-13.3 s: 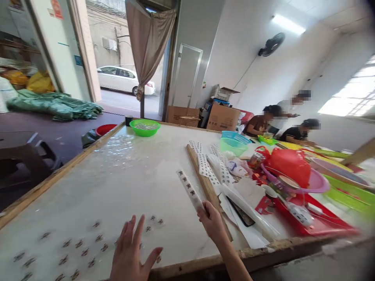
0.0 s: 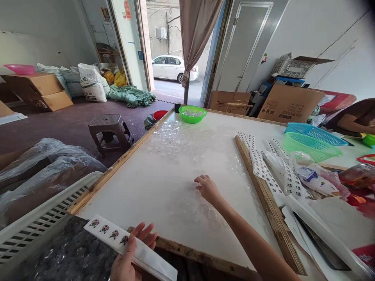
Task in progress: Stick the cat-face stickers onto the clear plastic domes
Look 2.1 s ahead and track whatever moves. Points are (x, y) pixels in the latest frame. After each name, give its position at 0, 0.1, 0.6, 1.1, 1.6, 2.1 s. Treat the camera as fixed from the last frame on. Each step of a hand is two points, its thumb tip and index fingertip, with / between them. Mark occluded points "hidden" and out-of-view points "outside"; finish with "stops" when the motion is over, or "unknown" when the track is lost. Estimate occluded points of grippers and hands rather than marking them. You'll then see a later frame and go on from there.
white sticker backing strip: (130, 246) (130, 247) (132, 252) (127, 278) (133, 265) (134, 255)
cat-face sticker: (124, 240) (124, 240) (127, 246) (118, 267) (124, 254) (128, 246)
cat-face sticker: (114, 234) (114, 235) (117, 240) (106, 262) (113, 247) (118, 239)
cat-face sticker: (104, 229) (104, 230) (107, 234) (95, 256) (103, 240) (109, 232)
cat-face sticker: (94, 223) (94, 224) (97, 227) (83, 249) (92, 233) (100, 226)
left hand: (133, 229)/(142, 224) (133, 230)/(142, 225) (137, 237)/(144, 230) (133, 253)/(139, 244) (138, 243)/(143, 235) (137, 236)/(143, 231)
right hand: (199, 187)/(195, 183) (198, 187)/(193, 185) (209, 180)/(203, 179) (213, 191)/(208, 190) (200, 187)/(195, 183) (186, 190)/(180, 186)

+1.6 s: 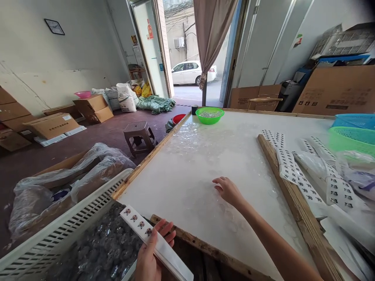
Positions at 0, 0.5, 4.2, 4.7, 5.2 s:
white sticker backing strip: (156, 242) (156, 235) hidden hidden (150, 237)
right hand: (216, 186)/(212, 182) (202, 188)/(197, 184) (219, 177)/(214, 178) (215, 175)/(210, 173) (212, 180)/(206, 178)

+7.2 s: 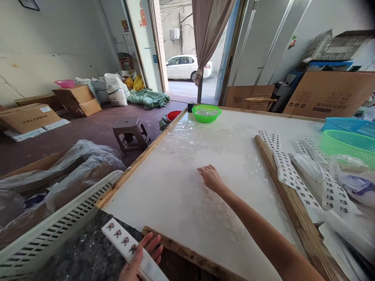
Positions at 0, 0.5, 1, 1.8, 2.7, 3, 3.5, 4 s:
white sticker backing strip: (135, 253) (137, 257) (148, 267) (174, 263) (174, 260) (173, 260) (169, 259) (172, 264)
cat-face sticker: (134, 249) (133, 250) (140, 263) (175, 263) (185, 224) (185, 227) hidden hidden
cat-face sticker: (125, 241) (124, 242) (129, 257) (163, 258) (155, 251) (154, 251) (150, 252) (150, 251)
cat-face sticker: (118, 233) (116, 235) (116, 253) (151, 255) (145, 248) (143, 248) stops
cat-face sticker: (111, 226) (109, 228) (102, 249) (139, 254) (134, 245) (133, 246) (129, 247) (131, 244)
left hand: (139, 239)/(148, 233) (143, 239)/(151, 233) (144, 256)/(157, 238) (167, 263)/(169, 244) (155, 253)/(163, 246) (153, 254)/(163, 245) (150, 255)/(160, 245) (152, 253)/(160, 241)
right hand: (203, 173)/(198, 171) (198, 183)/(191, 180) (177, 279)/(174, 267) (181, 262)/(179, 261) (188, 221)/(190, 223) (189, 223)/(189, 225) (187, 223)/(183, 217) (171, 234)/(169, 231)

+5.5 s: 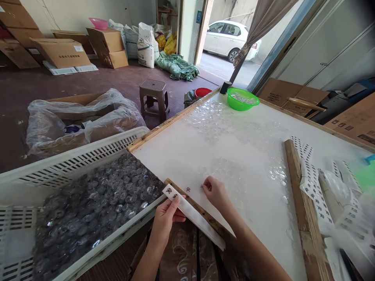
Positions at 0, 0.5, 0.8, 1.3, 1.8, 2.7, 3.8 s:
white sticker backing strip: (194, 215) (201, 228) (189, 207) (187, 206) (202, 227) stops
cat-face sticker: (175, 196) (185, 200) (186, 202) (186, 201) (213, 190) hidden (200, 190)
cat-face sticker: (169, 190) (179, 194) (180, 196) (180, 196) (181, 194) (182, 195) (219, 196)
left hand: (180, 198)/(186, 203) (190, 205)/(191, 197) (197, 212)/(194, 202) (193, 208)/(192, 202) (195, 211)/(193, 201) (195, 210)/(195, 204) (196, 212)/(195, 210)
right hand: (206, 186)/(205, 187) (187, 199)/(187, 199) (191, 203)/(189, 206) (190, 204)/(187, 204) (216, 189)/(218, 192) (198, 188)/(195, 189) (220, 195)/(221, 199)

